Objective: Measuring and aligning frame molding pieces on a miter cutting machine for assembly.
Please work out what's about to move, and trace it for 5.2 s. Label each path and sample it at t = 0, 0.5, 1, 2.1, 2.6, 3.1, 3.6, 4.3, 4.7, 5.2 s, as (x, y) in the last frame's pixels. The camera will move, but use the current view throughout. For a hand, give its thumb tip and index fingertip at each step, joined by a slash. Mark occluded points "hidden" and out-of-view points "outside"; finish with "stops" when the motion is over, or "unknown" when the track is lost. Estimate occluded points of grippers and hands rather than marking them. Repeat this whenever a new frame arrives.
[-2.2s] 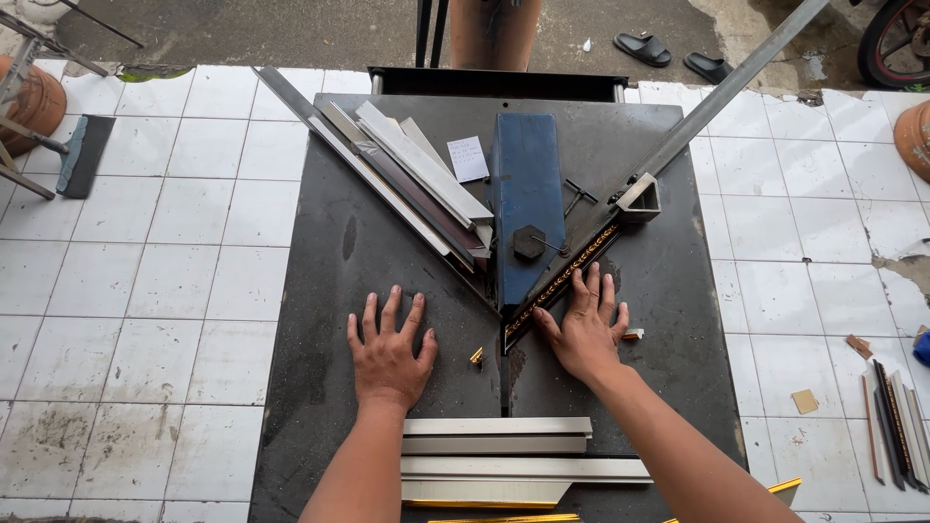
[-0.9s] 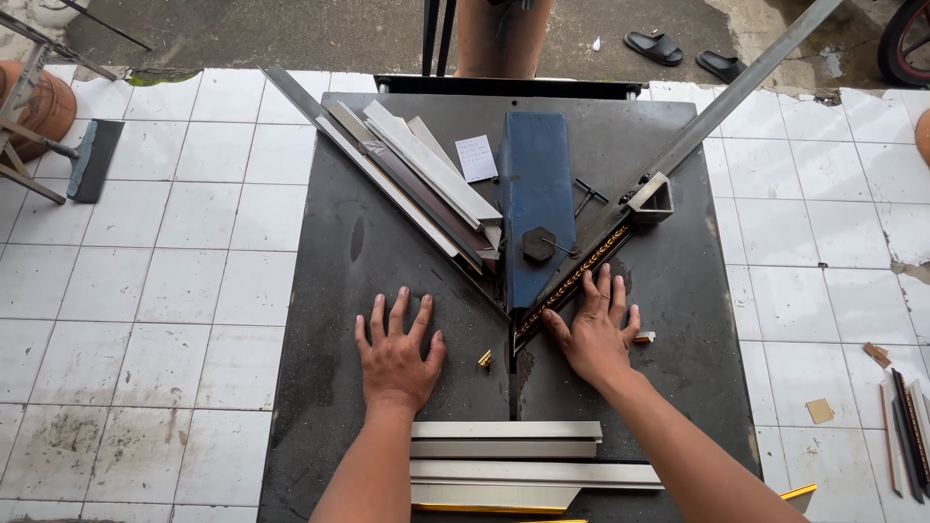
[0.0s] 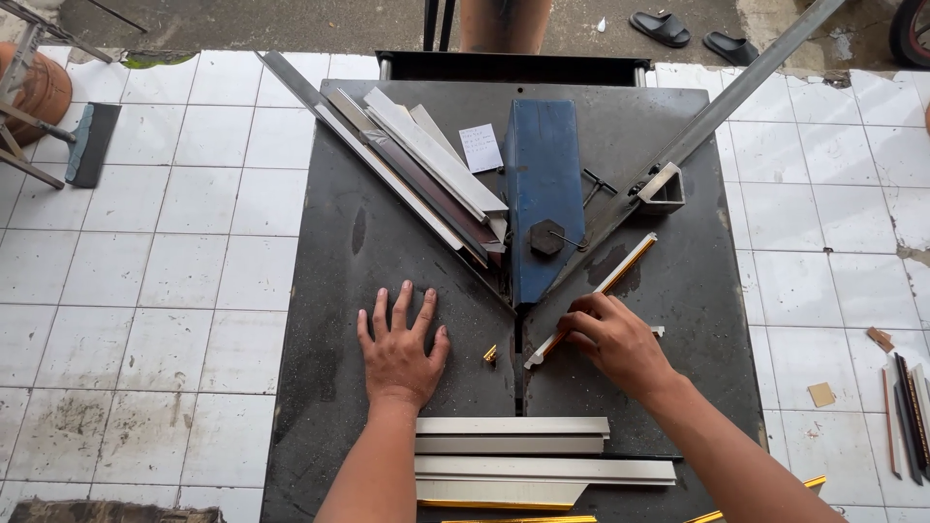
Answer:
short black and gold molding strip with white back: (593, 299) (578, 285) (583, 273) (580, 273) (579, 224) (578, 273) (578, 277) (578, 223) (577, 244) (577, 274)
black sliding saw table with blue guard: (517, 323) (517, 323) (517, 323) (519, 319) (518, 268) (518, 317) (517, 321) (518, 267) (517, 286) (517, 316)
left hand: (442, 330)/(434, 291) (442, 330)/(434, 291) (444, 329)/(436, 291) (442, 329)/(436, 291) (445, 276)/(435, 242) (443, 327)/(435, 289) (442, 330)/(434, 291) (445, 276)/(437, 241) (445, 294)/(436, 257) (441, 324)/(434, 286)
right hand: (565, 333)/(561, 327) (563, 320)/(592, 280) (552, 308)/(599, 262) (546, 316)/(590, 275) (543, 264)/(584, 226) (544, 314)/(587, 273) (545, 317)/(587, 276) (543, 262)/(585, 227) (544, 281)/(585, 243) (545, 310)/(586, 272)

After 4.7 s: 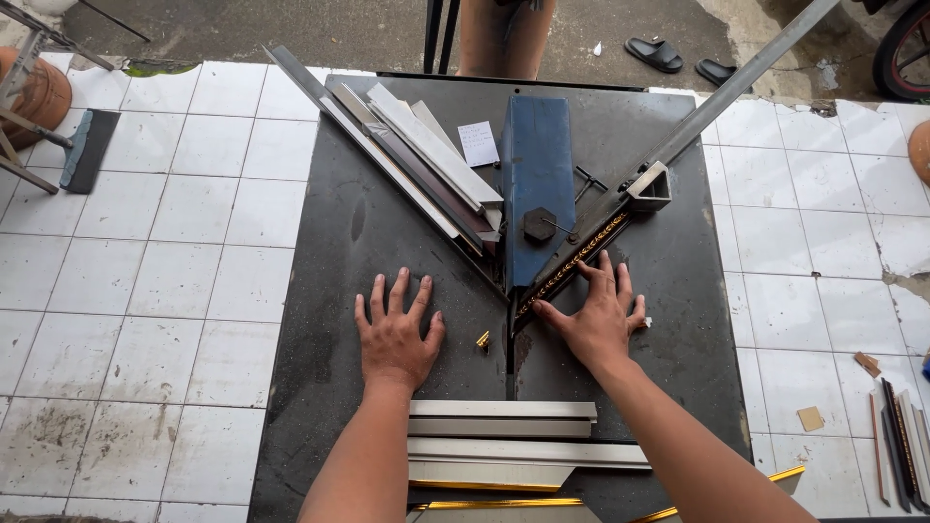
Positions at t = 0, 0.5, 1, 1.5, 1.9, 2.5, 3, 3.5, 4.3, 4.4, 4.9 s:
short black and gold molding strip with white back: (570, 269) (570, 299) (570, 298) (573, 243) (571, 274) (574, 300) (577, 311) (568, 293) (568, 294) (569, 293) (569, 242)
black sliding saw table with blue guard: (510, 309) (509, 339) (510, 339) (511, 282) (510, 314) (507, 337) (507, 337) (507, 337) (507, 336) (508, 337) (508, 282)
left hand: (438, 316)/(430, 279) (434, 346)/(427, 307) (434, 347)/(428, 308) (438, 290)/(430, 255) (437, 322)/(428, 285) (431, 344)/(425, 305) (432, 343)/(425, 304) (432, 342)/(425, 303) (432, 342)/(426, 304) (432, 343)/(426, 305) (435, 292)/(429, 256)
right hand: (536, 305)/(578, 269) (537, 334)/(579, 297) (537, 335)/(578, 297) (535, 278)/(577, 245) (535, 311)/(579, 275) (543, 349)/(538, 323) (552, 351)/(545, 343) (540, 321)/(580, 279) (537, 323)/(586, 281) (538, 325)/(585, 282) (537, 275)/(582, 234)

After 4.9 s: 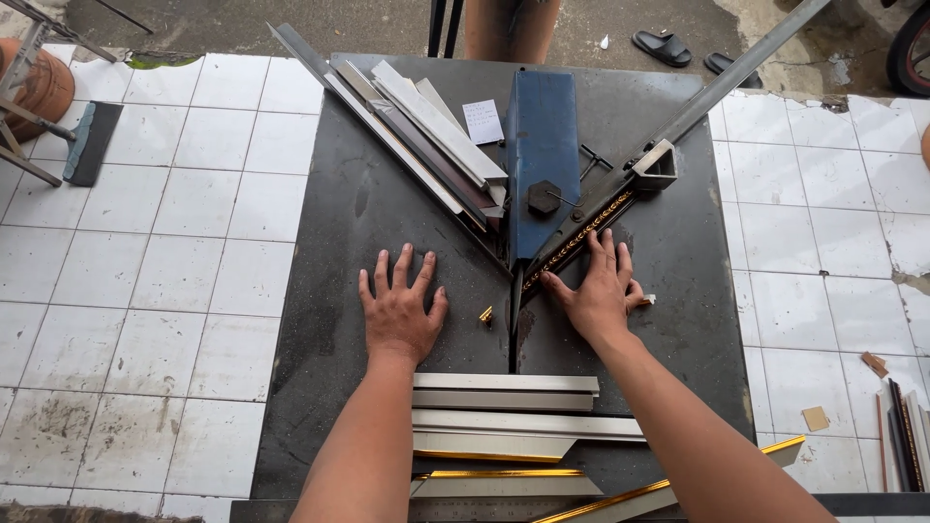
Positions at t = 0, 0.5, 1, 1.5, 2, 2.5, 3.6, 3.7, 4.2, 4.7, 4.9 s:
short black and gold molding strip with white back: (577, 243) (576, 281) (573, 294) (574, 292) (576, 228) (573, 275) (584, 273) (581, 273) stops
metal stop block clamp: (654, 164) (654, 164) (654, 164) (654, 164) (654, 164) (654, 164) (654, 164) (654, 164) (670, 197) (683, 195) (658, 196)
black sliding saw table with blue guard: (514, 283) (514, 322) (513, 336) (514, 334) (516, 267) (513, 316) stops
left hand: (440, 292)/(434, 256) (439, 328)/(432, 289) (437, 341)/(430, 302) (438, 340)/(431, 302) (443, 274)/(435, 240) (434, 324)/(431, 287) (688, 277)/(609, 268) (677, 273)/(609, 271) (670, 312)/(604, 285) (680, 316)/(607, 287) (683, 316)/(607, 288)
right hand: (544, 276)/(590, 234) (546, 313)/(593, 270) (543, 323)/(591, 282) (543, 322)/(593, 280) (546, 259)/(590, 219) (543, 308)/(590, 265) (614, 323)/(627, 343) (669, 288)/(669, 326) (606, 197)/(618, 191) (640, 171)/(647, 165) (624, 171)/(626, 168)

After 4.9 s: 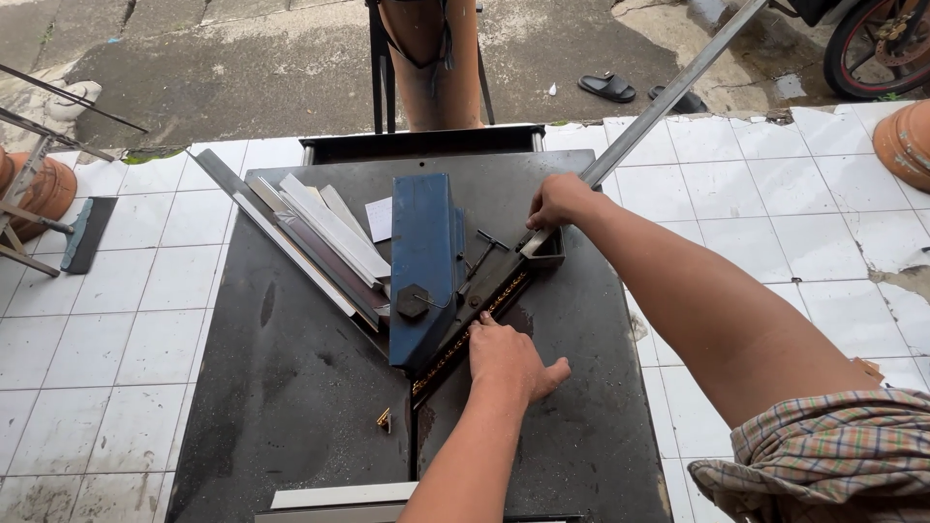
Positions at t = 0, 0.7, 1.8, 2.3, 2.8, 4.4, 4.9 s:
short black and gold molding strip with white back: (469, 333) (468, 333) (467, 331) (468, 334) (468, 334) (487, 359) (487, 359)
left hand: (565, 362)/(505, 338) (567, 359)/(504, 337) (571, 360)/(509, 350) (568, 365)/(508, 345) (568, 362)/(505, 337) (482, 371)/(484, 346) (413, 416)/(423, 374)
right hand: (528, 222)/(531, 218) (510, 222)/(512, 222) (510, 250)/(527, 237) (503, 244)/(525, 234) (512, 225)/(548, 222) (491, 365)/(488, 326) (489, 405)/(456, 350)

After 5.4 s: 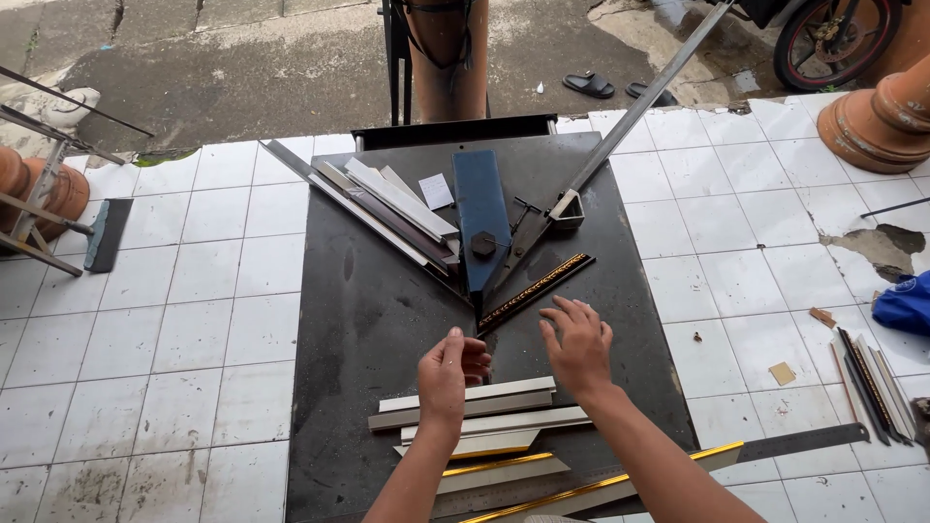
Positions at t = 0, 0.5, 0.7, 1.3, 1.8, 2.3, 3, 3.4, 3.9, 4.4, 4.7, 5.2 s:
short black and gold molding strip with white back: (535, 292) (535, 292) (535, 292) (535, 292) (535, 292) (535, 292) (535, 292) (535, 292) (536, 345) (477, 428) (483, 429) (477, 435)
long black and gold molding strip with white back: (497, 423) (497, 423) (497, 423) (497, 423) (497, 423) (497, 423) (497, 423) (497, 423) (497, 423) (497, 423) (511, 423) (505, 405)
small gold molding offcut: hidden hidden (477, 360) (451, 379) (514, 355) (685, 348) hidden hidden hidden hidden hidden hidden
small white molding offcut: hidden (553, 342) (511, 351) (497, 358) (520, 355) (690, 346) hidden hidden hidden hidden hidden hidden
left hand: (448, 331)/(483, 340) (461, 367)/(464, 361) (489, 368)/(482, 357) (452, 381)/(446, 367) (520, 363)/(519, 345) (639, 360)/(640, 340) (622, 359)/(626, 347) (541, 386)/(546, 378) (457, 433)/(463, 419) (458, 468)/(460, 431) (473, 458)/(473, 428) (476, 450)/(477, 431)
right hand: (543, 326)/(536, 314) (540, 347)/(536, 337) (515, 360)/(510, 345) (501, 362)/(495, 352) (530, 343)/(518, 341) (705, 338)/(691, 328) (721, 280)/(701, 285) (567, 292)/(552, 274) (555, 346)/(552, 340) (511, 427)/(501, 417) (577, 436)/(572, 414) (594, 398)/(592, 396)

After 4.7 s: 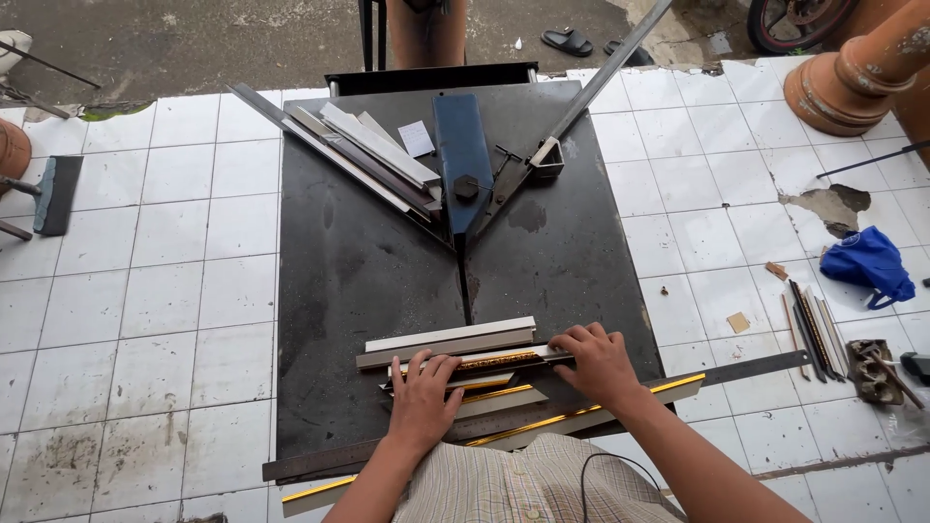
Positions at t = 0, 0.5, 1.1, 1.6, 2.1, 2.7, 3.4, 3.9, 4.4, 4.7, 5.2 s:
long black and gold molding strip with white back: (494, 359) (489, 342) (420, 244) (414, 241) (395, 213) (397, 219) (401, 222) (396, 190) (396, 209) (397, 218) (397, 221)
black sliding saw table with blue guard: (461, 256) (461, 256) (461, 256) (461, 256) (462, 256) (461, 258) (462, 260) (459, 225) (459, 247) (461, 257) (461, 260)
left hand: (459, 389)/(459, 361) (463, 380)/(463, 362) (461, 359)/(462, 346) (452, 314)/(444, 273) (435, 285)/(421, 242) (436, 290)/(424, 246) (435, 293)/(429, 251) (424, 257)/(425, 221) (428, 280)/(427, 240) (430, 291)/(427, 249) (431, 295)/(428, 251)
right hand: (557, 367)/(552, 347) (574, 330)/(571, 330) (497, 287)/(498, 265) (520, 286)/(540, 251) (518, 285)/(541, 251) (516, 286)/(542, 251) (518, 288)/(542, 254) (513, 255)/(536, 223) (516, 275)/(539, 242) (518, 287)/(540, 251) (519, 287)/(541, 253)

